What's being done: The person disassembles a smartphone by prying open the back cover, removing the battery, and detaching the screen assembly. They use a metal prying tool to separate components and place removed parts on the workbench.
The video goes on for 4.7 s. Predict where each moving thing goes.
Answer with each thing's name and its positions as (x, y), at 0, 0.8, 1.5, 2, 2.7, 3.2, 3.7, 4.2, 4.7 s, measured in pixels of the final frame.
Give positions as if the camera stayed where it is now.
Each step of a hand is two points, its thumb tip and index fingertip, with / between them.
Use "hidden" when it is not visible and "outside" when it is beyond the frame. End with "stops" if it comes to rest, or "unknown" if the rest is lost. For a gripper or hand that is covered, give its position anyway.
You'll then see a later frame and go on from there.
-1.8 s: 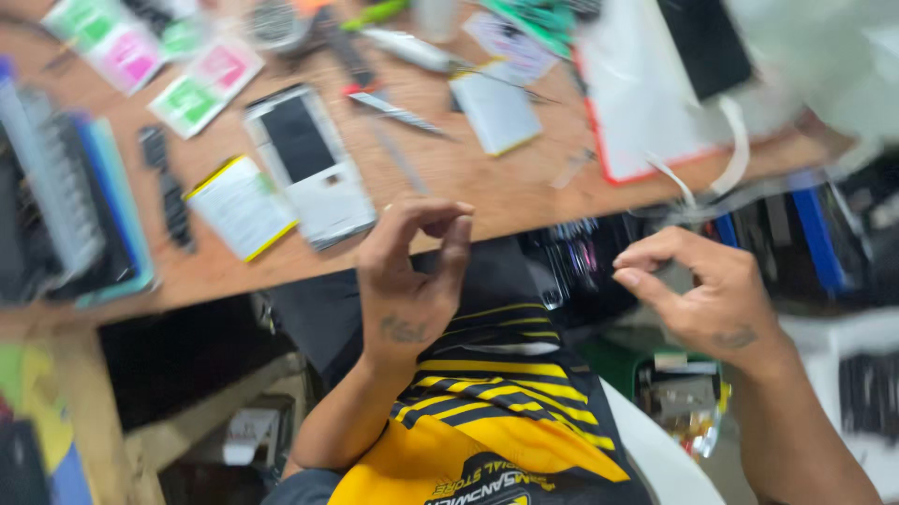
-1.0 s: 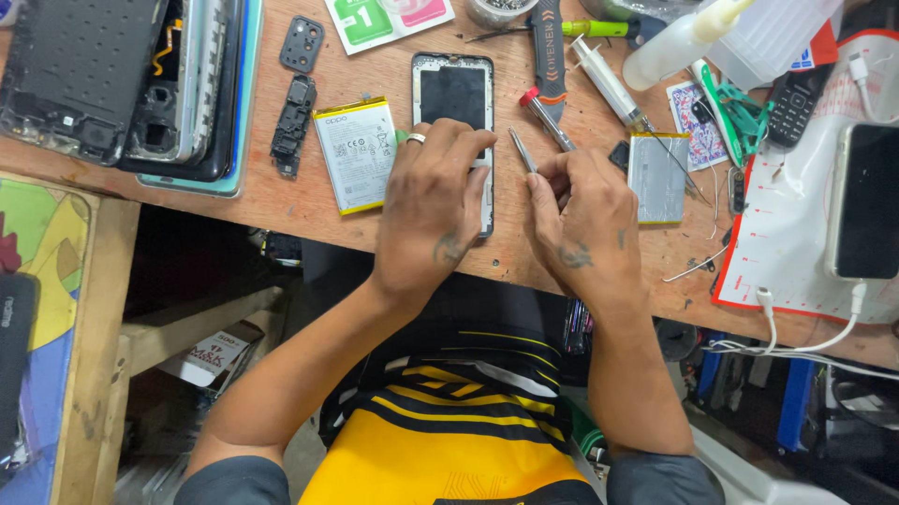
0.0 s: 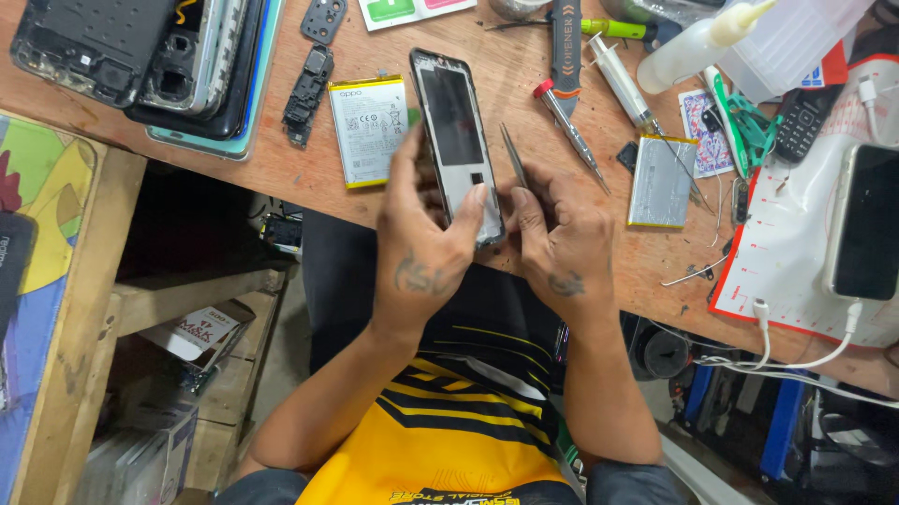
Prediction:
silver and black phone frame: (457, 147) (466, 128) (461, 130) (458, 127) (459, 121) (468, 132) (463, 128) (456, 120) (455, 123)
metal tweezers: (521, 174) (535, 249) (536, 235) (554, 222) (529, 178) (529, 178) (529, 178) (529, 172) (561, 171)
left hand: (474, 191)/(435, 128) (472, 188)/(450, 115) (466, 191)/(439, 116) (466, 189)/(439, 116) (459, 182)/(421, 110) (451, 179)/(411, 104) (453, 175)/(416, 103) (460, 178)/(423, 105) (459, 184)/(428, 114)
right hand: (520, 190)/(525, 160) (533, 257)/(528, 224) (532, 243)/(525, 211) (543, 220)/(544, 199) outside unknown

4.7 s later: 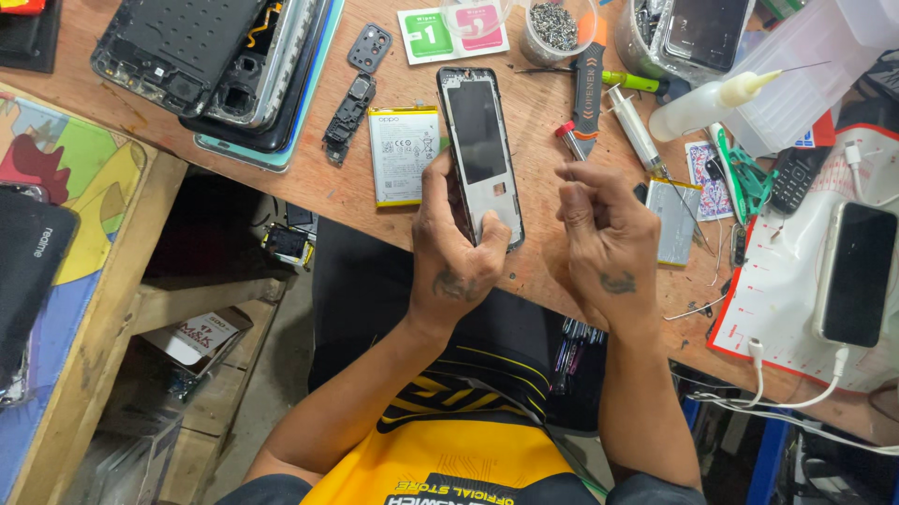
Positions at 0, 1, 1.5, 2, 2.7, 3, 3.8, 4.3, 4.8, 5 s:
metal tweezers: (579, 210) (575, 202) (565, 212) (585, 249) (563, 257) (567, 267) (543, 297) (536, 297) (547, 286) (558, 287)
left hand: (489, 216)/(467, 153) (484, 214)/(465, 151) (488, 214)/(471, 150) (497, 222)/(470, 143) (494, 220)/(458, 127) (493, 219)/(456, 127) (499, 229)/(440, 122) (506, 223)/(442, 121) stops
right hand: (566, 188)/(564, 172) (564, 177)/(559, 168) (551, 206)/(546, 189) (557, 223)/(564, 196) (541, 234)/(546, 214) (544, 248)/(557, 245) (530, 274)/(542, 279) (521, 274)/(535, 274) (530, 265)/(542, 275) (541, 266)/(554, 276)

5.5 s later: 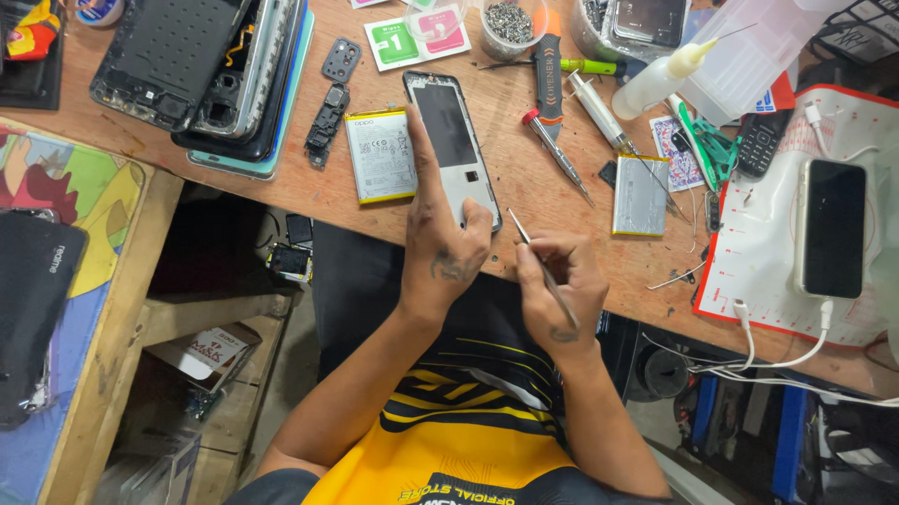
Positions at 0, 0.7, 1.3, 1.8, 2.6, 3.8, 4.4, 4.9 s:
silver and black phone frame: (452, 151) (488, 166) (492, 159) (530, 157) (466, 168) (455, 168) stops
metal tweezers: (544, 269) (606, 252) (562, 237) (582, 239) (554, 247) (527, 300) (513, 252) (517, 271)
left hand: (470, 205)/(421, 113) (495, 201)/(488, 203) (466, 190)/(469, 193) (463, 193)/(475, 173) (462, 210)/(440, 138) (461, 216)/(409, 126) (457, 217)/(405, 132) (455, 217)/(402, 133)
right hand: (525, 249)/(536, 245) (578, 224)/(573, 204) (510, 227)/(536, 210) (538, 228)/(564, 219) (548, 231)/(539, 186) (516, 275)/(519, 270) (501, 233)/(504, 225) (505, 249)/(510, 244)

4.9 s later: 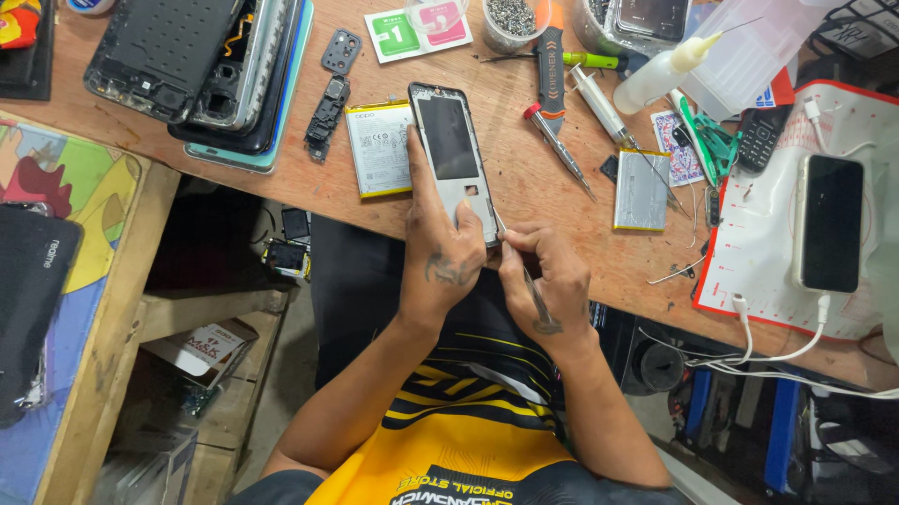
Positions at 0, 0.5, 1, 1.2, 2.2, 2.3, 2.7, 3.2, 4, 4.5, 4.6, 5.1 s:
silver and black phone frame: (454, 164) (456, 162) (450, 163) (449, 161) (490, 173) (492, 174) (544, 154) (467, 187) (458, 186) (460, 188) (459, 188) (479, 203)
metal tweezers: (521, 265) (520, 260) (524, 245) (527, 252) (570, 242) (569, 242) (604, 237) (543, 244) (515, 249) (526, 226) (533, 229) (547, 217)
left hand: (459, 210)/(406, 124) (463, 209)/(409, 125) (456, 209)/(401, 126) (456, 208)/(399, 123) (489, 198)/(493, 212) (497, 204)/(500, 211) (483, 202)/(466, 195) (472, 200)/(456, 143) (461, 207)/(405, 114) (459, 206)/(405, 117) (458, 208)/(405, 117) (480, 232)/(434, 133)
right hand: (509, 244)/(514, 239) (505, 239)/(509, 234) (506, 225)/(510, 220) (510, 230)/(512, 225) (550, 230)/(551, 225) (535, 234)/(551, 226) (568, 221)/(589, 214) (519, 239)/(525, 203) (501, 236)/(503, 220) (511, 221)/(513, 206) (516, 223)/(515, 203) (512, 199)/(513, 193)

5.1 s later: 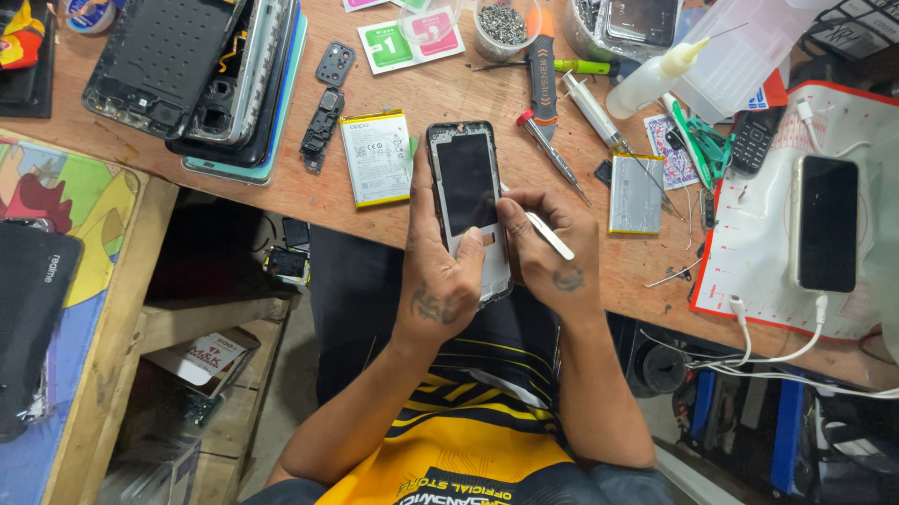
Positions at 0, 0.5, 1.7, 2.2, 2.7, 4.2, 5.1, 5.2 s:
silver and black phone frame: (468, 210) (469, 207) (464, 203) (447, 196) (444, 196) (442, 196) (451, 206) (456, 218)
metal tweezers: (538, 223) (520, 224) (552, 280) (555, 245) (533, 288) (523, 285) (523, 219) (527, 218)
left hand: (469, 239)/(422, 142) (473, 239)/(428, 142) (465, 228)/(418, 135) (447, 216)/(395, 129) (444, 214)/(389, 131) (442, 216)/(386, 135) (448, 225)/(398, 136) (455, 244)/(405, 150)
right hand: (502, 205)/(504, 200) (498, 205)/(509, 207) (530, 259)/(534, 264) (546, 231)/(533, 211) (526, 274)/(527, 270) (517, 266)/(517, 264) (503, 218)/(499, 198) (497, 211)/(505, 194)

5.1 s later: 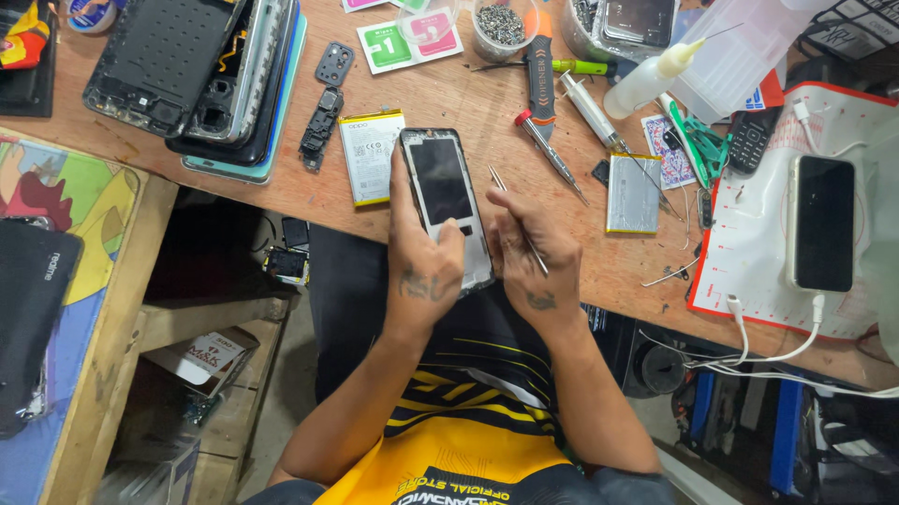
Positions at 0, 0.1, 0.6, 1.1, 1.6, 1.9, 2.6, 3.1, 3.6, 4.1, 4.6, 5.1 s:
silver and black phone frame: (447, 208) (452, 219) (473, 228) (481, 227) (478, 225) (469, 224) (453, 214) stops
metal tweezers: (518, 220) (522, 219) (542, 231) (527, 237) (532, 240) (552, 249) (512, 256) (523, 258) (505, 256) (497, 249) (499, 244) (516, 257)
left hand: (444, 227)/(394, 139) (451, 245)/(401, 152) (469, 264)/(433, 160) (475, 264)/(452, 163) (475, 266)/(448, 163) (467, 256)/(434, 158) (448, 230)/(407, 149) stops
right hand: (499, 219)/(495, 199) (493, 212)/(500, 195) (502, 211)/(505, 214) (502, 214)/(516, 218) (507, 213)/(518, 216) (534, 207)/(531, 232) (500, 247)/(504, 209) (507, 242)/(510, 232) (492, 237)/(500, 231) (483, 235)/(489, 227) (485, 230)/(493, 223) (500, 236)/(503, 230)

